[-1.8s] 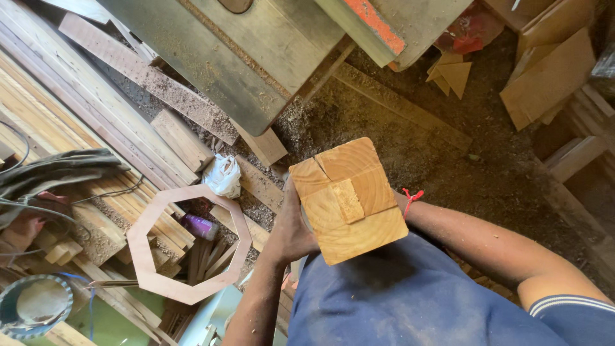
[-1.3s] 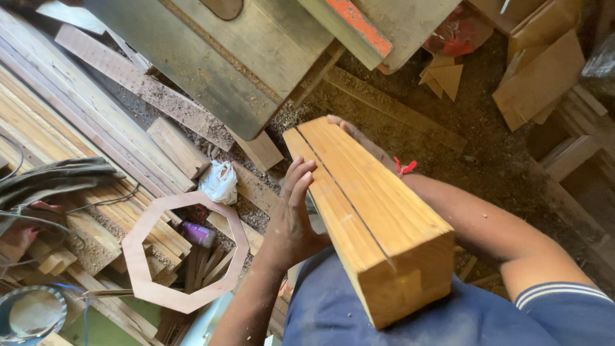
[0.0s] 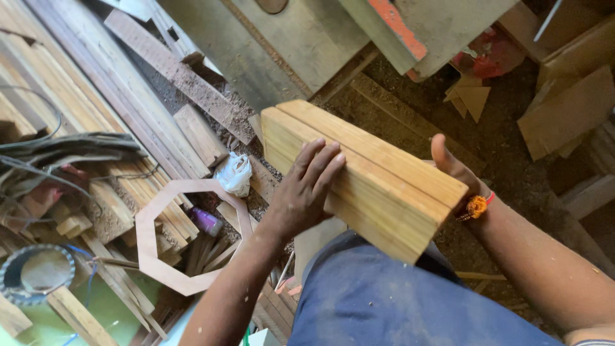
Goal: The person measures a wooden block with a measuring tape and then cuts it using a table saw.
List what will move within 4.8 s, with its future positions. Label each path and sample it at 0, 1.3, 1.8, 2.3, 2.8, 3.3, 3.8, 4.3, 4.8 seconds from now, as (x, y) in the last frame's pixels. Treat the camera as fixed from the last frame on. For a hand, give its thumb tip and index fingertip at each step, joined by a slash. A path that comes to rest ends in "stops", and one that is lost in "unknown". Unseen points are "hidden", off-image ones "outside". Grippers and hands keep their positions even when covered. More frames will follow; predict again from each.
wooden block: (360, 178) (268, 80) (267, 95) stops
blue and white measuring tape: hidden hidden (240, 250) (325, 177) (342, 144) (331, 131) (332, 131) (352, 119) (331, 152)
left hand: (333, 212)/(340, 156) (213, 327)/(199, 341) (236, 251)/(231, 241) (314, 171)/(316, 167) (315, 157)/(316, 156) (311, 148)/(315, 153) (312, 147)/(311, 152) (281, 140)/(303, 131) (315, 138)/(302, 137)
right hand: (432, 138)/(383, 167) (337, 80)/(334, 99) (318, 156)/(322, 136) (318, 189)/(309, 162) (356, 138)/(359, 135) (346, 115)/(346, 114) (352, 118)/(347, 117) (348, 112)/(349, 115) (334, 132)/(332, 131)

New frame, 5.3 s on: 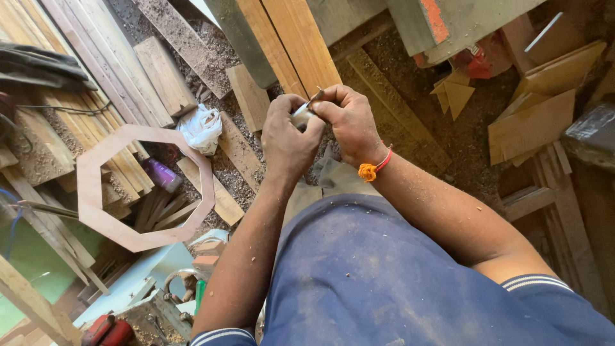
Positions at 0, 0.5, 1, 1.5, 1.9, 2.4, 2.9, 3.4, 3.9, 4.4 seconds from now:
blue and white measuring tape: (303, 115) (306, 96) (298, 92) (297, 95) (295, 95) (297, 93) (300, 91) (301, 90) (299, 91) (295, 92)
left hand: (314, 113)/(302, 105) (277, 114)/(276, 113) (273, 111)/(280, 105) (275, 109)/(281, 106) (270, 111)/(283, 108) (279, 104)/(282, 106) (278, 104)/(282, 104) (278, 107)/(284, 102) (275, 105)/(281, 101) (271, 102)/(276, 107)
right hand: (317, 105)/(315, 103) (340, 80)/(343, 81) (334, 84)/(340, 52) (325, 79)/(333, 73) (325, 76)/(331, 70) (325, 74)/(331, 69) (325, 81)/(333, 66) (330, 99)/(335, 69) (317, 112)/(342, 62) (300, 107)/(342, 58)

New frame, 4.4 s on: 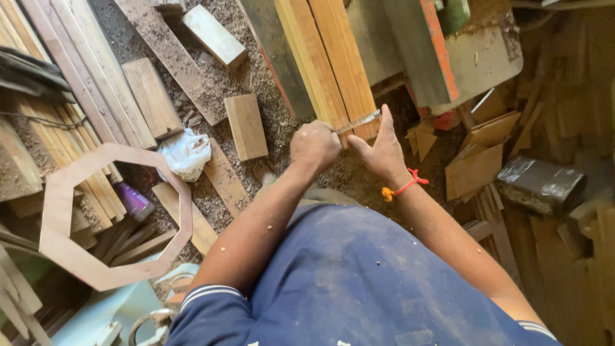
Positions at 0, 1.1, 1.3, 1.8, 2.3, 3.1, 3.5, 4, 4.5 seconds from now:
wooden block: (327, 62) (325, 78) (325, 74) (319, 70) (318, 69) (318, 72) (318, 70) (320, 70) (318, 62)
blue and white measuring tape: (351, 126) (288, 96) (293, 99) (294, 104) (294, 107) (293, 107) (293, 107) (297, 114) (289, 144)
left hand: (334, 133)/(333, 137) (281, 72)/(287, 65) (285, 84)/(290, 72) (288, 92)/(293, 80) (289, 94)/(293, 85) (287, 94)/(292, 81) (287, 93)/(293, 78) (292, 98)/(297, 86) (286, 126)/(288, 114)
right hand: (351, 139)/(389, 104) (342, 156)/(379, 113) (342, 154)/(378, 110) (335, 143)/(355, 110) (333, 144)/(358, 104) (333, 147)/(360, 107) (333, 147)/(359, 105) (342, 152)/(373, 104) (333, 147)/(381, 95)

